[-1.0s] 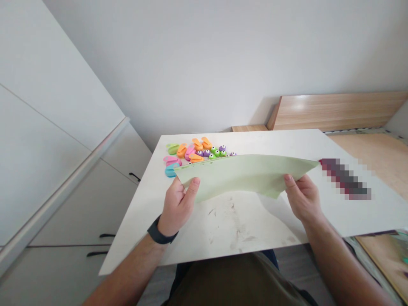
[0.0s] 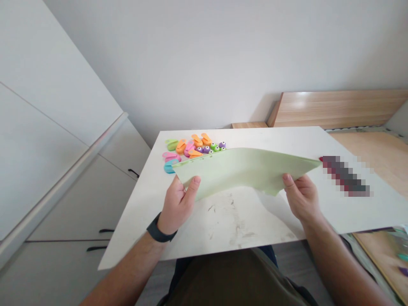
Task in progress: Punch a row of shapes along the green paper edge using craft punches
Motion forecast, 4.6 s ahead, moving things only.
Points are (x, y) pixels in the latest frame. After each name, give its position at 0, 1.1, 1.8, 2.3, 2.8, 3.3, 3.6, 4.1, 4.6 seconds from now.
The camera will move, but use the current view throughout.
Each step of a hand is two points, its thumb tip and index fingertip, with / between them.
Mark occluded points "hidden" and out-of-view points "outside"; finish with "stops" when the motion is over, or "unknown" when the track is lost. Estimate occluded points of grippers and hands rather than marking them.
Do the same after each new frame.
light green paper sheet: (241, 168) (243, 206) (241, 204) stops
left hand: (200, 178)/(197, 162) (204, 188)/(201, 192) (206, 178)/(200, 175) (208, 180)/(206, 173) (208, 180)/(205, 175) (208, 180)/(206, 176) (208, 176)/(207, 178) stops
right hand: (285, 177)/(282, 165) (273, 184)/(273, 187) (271, 176)/(277, 172) (235, 166)/(234, 162) (222, 163)/(223, 162) (221, 164)/(219, 159) (224, 170)/(219, 164) (225, 175)/(221, 165) (225, 177)/(219, 171)

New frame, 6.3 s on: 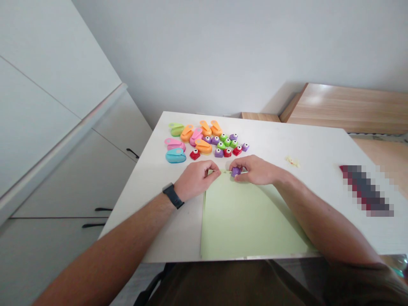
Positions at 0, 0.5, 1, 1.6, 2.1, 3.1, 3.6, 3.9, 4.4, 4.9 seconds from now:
small purple craft punch: (236, 172) (236, 171) (236, 172) (240, 163) (258, 150) (272, 144) (286, 141) (297, 141) stops
right hand: (237, 178)/(231, 174) (236, 177)/(232, 174) (236, 177)/(232, 175) (241, 170)/(235, 164) (259, 150)/(252, 150) (269, 143)/(267, 147) (285, 140)/(284, 142) (303, 137)/(302, 141) (284, 131)/(286, 129) (248, 149)/(245, 145)

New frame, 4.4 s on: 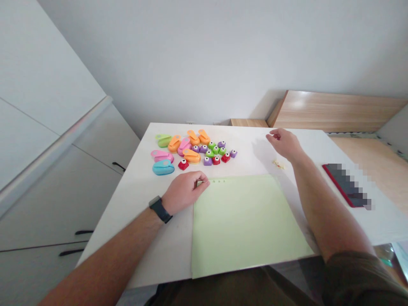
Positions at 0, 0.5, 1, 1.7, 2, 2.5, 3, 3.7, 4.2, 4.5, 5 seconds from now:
small purple craft punch: (233, 154) (235, 155) (233, 163) (230, 177) (230, 181) stops
right hand: (268, 136)/(271, 134) (236, 156)/(233, 152) (235, 168)/(231, 164) (232, 187)/(225, 178) (231, 191)/(224, 181) (231, 192)/(226, 182) stops

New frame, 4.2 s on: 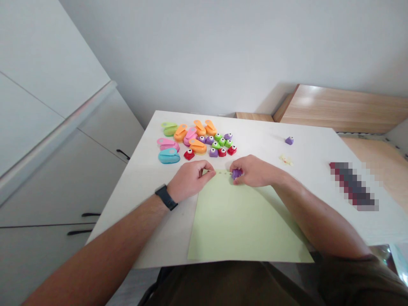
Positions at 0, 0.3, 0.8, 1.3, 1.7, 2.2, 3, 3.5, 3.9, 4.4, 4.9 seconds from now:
right hand: (236, 182)/(233, 176) (234, 181)/(232, 176) (235, 182)/(231, 176) (234, 181)/(231, 175) (236, 184)/(232, 177) (237, 183)/(231, 176) (239, 175)/(233, 170) (241, 174)/(235, 172) (241, 177)/(237, 174) (241, 177)/(237, 174) (236, 176)/(236, 173)

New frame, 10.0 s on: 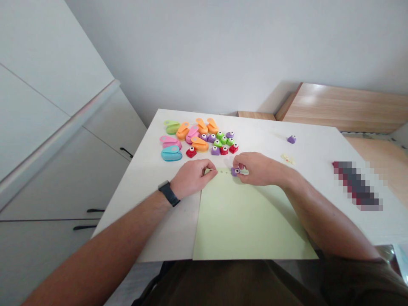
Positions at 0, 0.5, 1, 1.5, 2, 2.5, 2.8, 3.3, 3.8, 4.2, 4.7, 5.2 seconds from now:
small purple craft punch: (235, 172) (235, 171) (235, 171) (239, 170) (240, 170) (242, 169) (245, 162) (243, 164) (249, 174) stops
right hand: (242, 175)/(237, 170) (241, 173)/(238, 171) (241, 179)/(231, 169) (241, 177)/(236, 171) (242, 176)/(238, 169) (242, 177)/(240, 169) (244, 172)/(242, 161) (246, 174)/(234, 165) (253, 187)/(243, 171) (248, 185)/(244, 170) (248, 180)/(244, 165) (248, 184)/(243, 167)

